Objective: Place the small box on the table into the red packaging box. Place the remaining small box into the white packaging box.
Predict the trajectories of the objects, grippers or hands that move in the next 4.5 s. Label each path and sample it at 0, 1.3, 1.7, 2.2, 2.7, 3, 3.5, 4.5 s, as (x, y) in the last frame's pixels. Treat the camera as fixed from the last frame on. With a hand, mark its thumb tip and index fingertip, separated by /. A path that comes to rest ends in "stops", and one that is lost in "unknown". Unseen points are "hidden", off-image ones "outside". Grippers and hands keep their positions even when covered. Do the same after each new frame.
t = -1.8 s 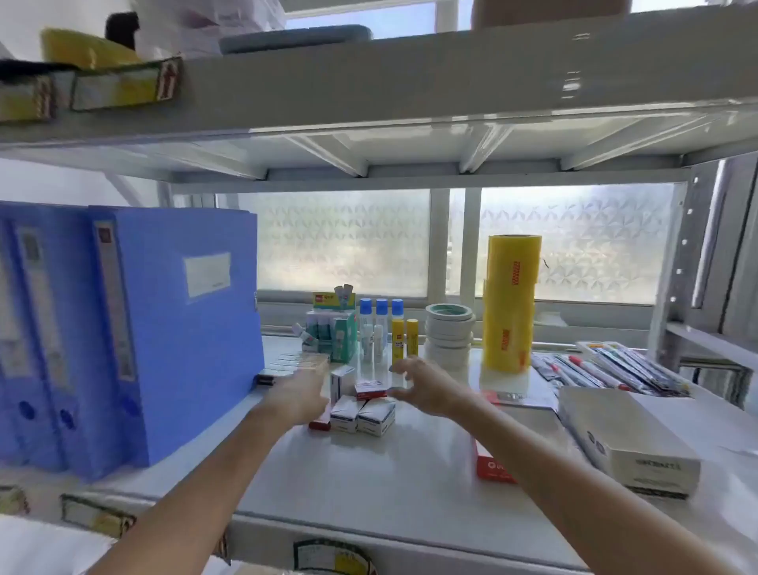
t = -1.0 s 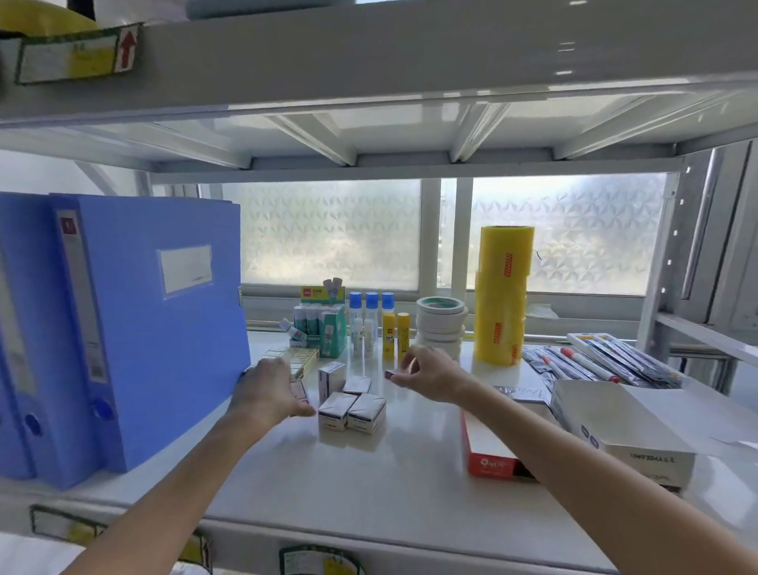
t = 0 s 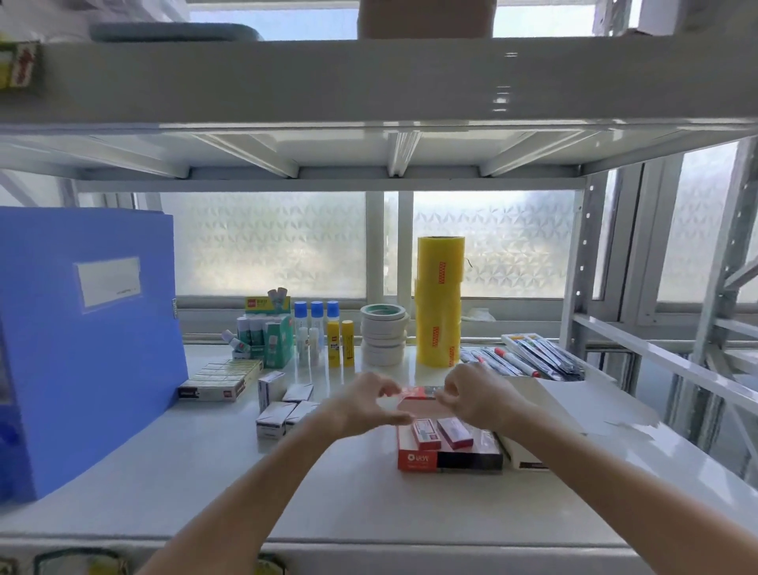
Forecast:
small white paper clip box: (275, 418) (285, 436) (292, 421) (538, 403) (518, 428) stops
small white paper clip box: (302, 415) (326, 424) (324, 417) (540, 373) (515, 409) stops
small white paper clip box: (272, 388) (272, 388) (272, 388) (272, 388) (272, 388) (274, 389) (269, 404) (274, 414)
small white paper clip box: (297, 394) (297, 394) (297, 394) (297, 394) (297, 394) (297, 394) (313, 402) (323, 439)
left hand: (413, 417)/(404, 392) (310, 417)/(295, 409) (305, 441)/(300, 411) (550, 420)/(530, 393) (465, 394)/(453, 372) (280, 381)/(272, 374) (277, 412)/(286, 397) (284, 428)/(286, 397)
right hand: (435, 392)/(454, 411) (323, 406)/(328, 396) (325, 433)/(335, 415) (538, 391)/(521, 365) (513, 403)/(508, 386) (346, 402)/(348, 382) (313, 423)/(306, 388) (317, 454)/(320, 419)

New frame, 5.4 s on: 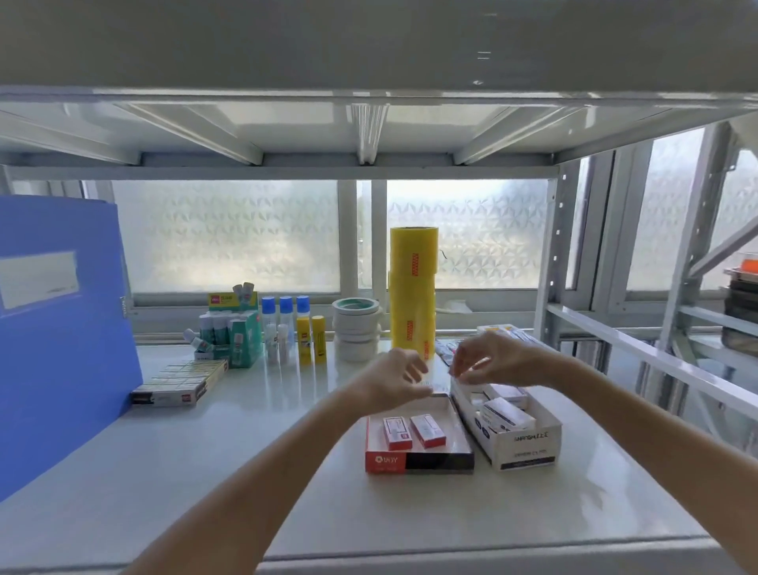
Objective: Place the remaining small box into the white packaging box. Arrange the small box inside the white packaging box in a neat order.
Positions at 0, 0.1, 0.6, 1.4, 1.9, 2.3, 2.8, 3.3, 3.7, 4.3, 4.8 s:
small red staple box: (397, 433) (397, 433) (350, 449) (347, 427) (345, 434) (345, 435) (345, 434) (332, 428) stops
small red staple box: (428, 430) (428, 430) (395, 447) (368, 421) (371, 420) (367, 434) (366, 433) (352, 427) stops
small white paper clip box: (507, 395) (507, 395) (507, 395) (507, 395) (507, 395) (507, 395) (507, 395) (507, 395) (513, 387) (520, 385) (512, 389)
red and black packaging box: (417, 436) (417, 436) (382, 455) (367, 451) (367, 451) (367, 451) (367, 451) (349, 444) (343, 433) stops
left hand: (434, 391)/(427, 372) (412, 422)/(401, 410) (365, 456)/(360, 430) (360, 442)/(360, 407) (358, 446)/(358, 402) (351, 447)/(355, 404) (352, 450)/(355, 405) (340, 446)/(350, 409) (528, 411)/(502, 398) (526, 429)/(508, 403) (486, 408)/(488, 401)
right hand: (461, 382)/(455, 377) (437, 417)/(431, 407) (398, 452)/(378, 438) (360, 411)/(363, 411) (369, 400)/(368, 396) (362, 448)/(355, 425) (361, 449)/(356, 414) (348, 442)/(345, 405) (520, 392)/(505, 376) (506, 403)/(493, 376) (511, 409)/(501, 377)

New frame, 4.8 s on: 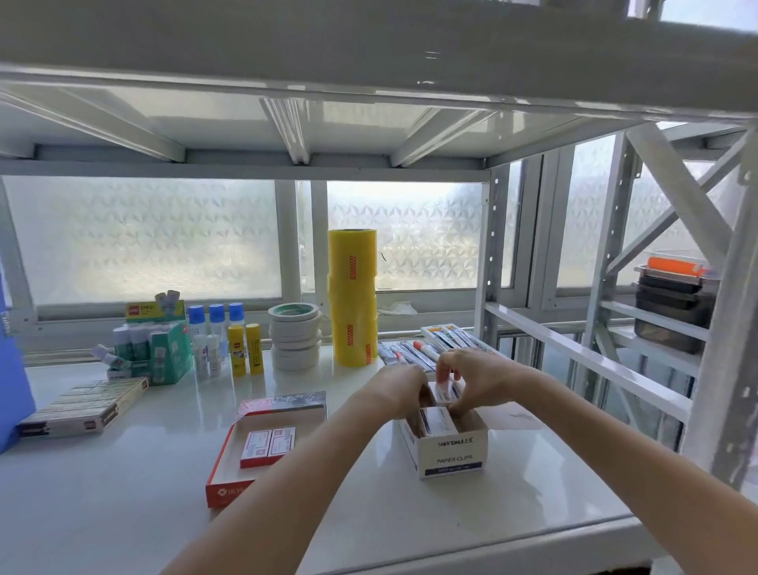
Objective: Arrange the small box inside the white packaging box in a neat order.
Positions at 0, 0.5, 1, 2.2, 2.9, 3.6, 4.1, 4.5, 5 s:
left hand: (420, 411)/(423, 403) (414, 405)/(420, 401) (424, 385)/(417, 387) (409, 404)/(414, 395) (416, 408)/(419, 394) (415, 414)/(417, 404) (429, 431)/(419, 411) (431, 432)/(416, 409) (430, 423)/(424, 401)
right hand: (444, 410)/(436, 378) (440, 407)/(430, 376) (442, 407)/(436, 371) (448, 396)/(432, 383) (432, 393)/(422, 387) (425, 412)/(431, 393) (428, 415)/(431, 397) (433, 423)/(437, 407) (465, 423)/(447, 416)

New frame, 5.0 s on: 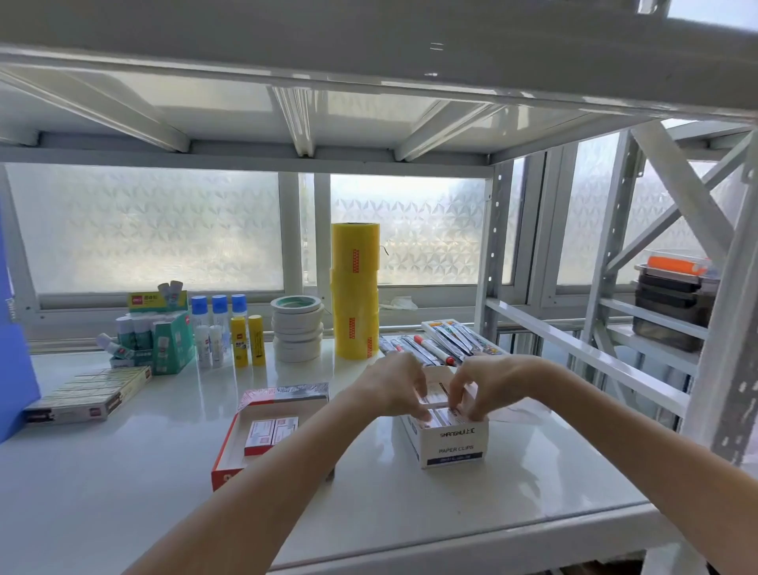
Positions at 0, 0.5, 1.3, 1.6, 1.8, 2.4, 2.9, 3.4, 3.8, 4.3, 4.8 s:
small white paper clip box: hidden hidden hidden (435, 401) (437, 404) (451, 407) hidden hidden hidden hidden hidden
white paper clips packaging box: (445, 428) (445, 428) (445, 428) (445, 428) (445, 428) (444, 428) (443, 428) (435, 429) (378, 432) stops
left hand: (431, 415)/(425, 394) (432, 420)/(419, 404) (452, 413)/(423, 387) (433, 417)/(431, 383) (427, 418)/(425, 379) (426, 424)/(415, 418) (423, 422)/(415, 420) (412, 424)/(401, 421) (360, 430)/(361, 415) stops
right hand: (466, 415)/(448, 408) (458, 425)/(432, 393) (410, 389)/(442, 387) (446, 412)/(437, 383) (430, 411)/(420, 379) (461, 423)/(442, 395) (455, 425)/(435, 390) (439, 423)/(423, 395) (392, 428)/(379, 396) (391, 427)/(378, 392) (388, 433)/(377, 398)

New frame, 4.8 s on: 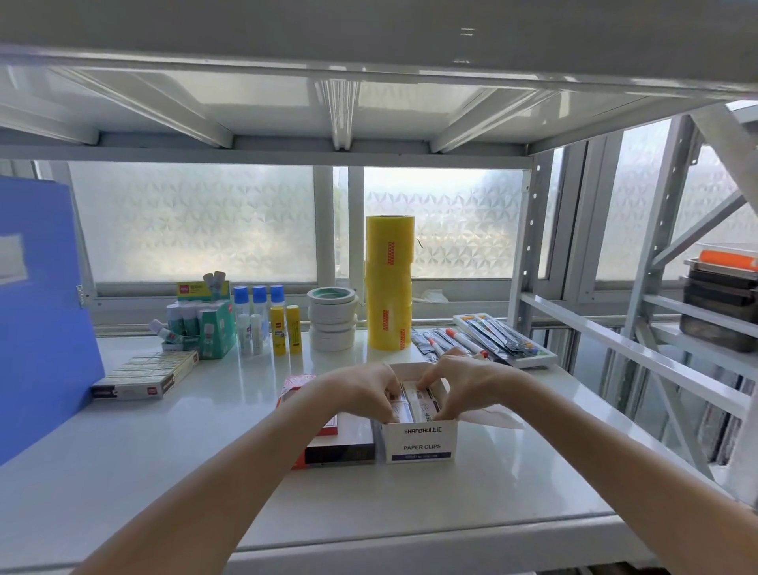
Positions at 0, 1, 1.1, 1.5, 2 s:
red and black packaging box: (333, 432) (333, 432) (333, 432) (317, 421) (316, 421)
white paper clips packaging box: (418, 422) (414, 417) (412, 418) (405, 412) (405, 409)
left hand: (395, 417)/(393, 402) (305, 430)/(292, 383) (290, 468)/(281, 406) (296, 453)/(307, 419) (299, 453)/(305, 417)
right hand: (426, 422)/(414, 388) (437, 443)/(429, 424) (437, 441)/(433, 434) (429, 435)/(422, 423) (429, 431)/(424, 419)

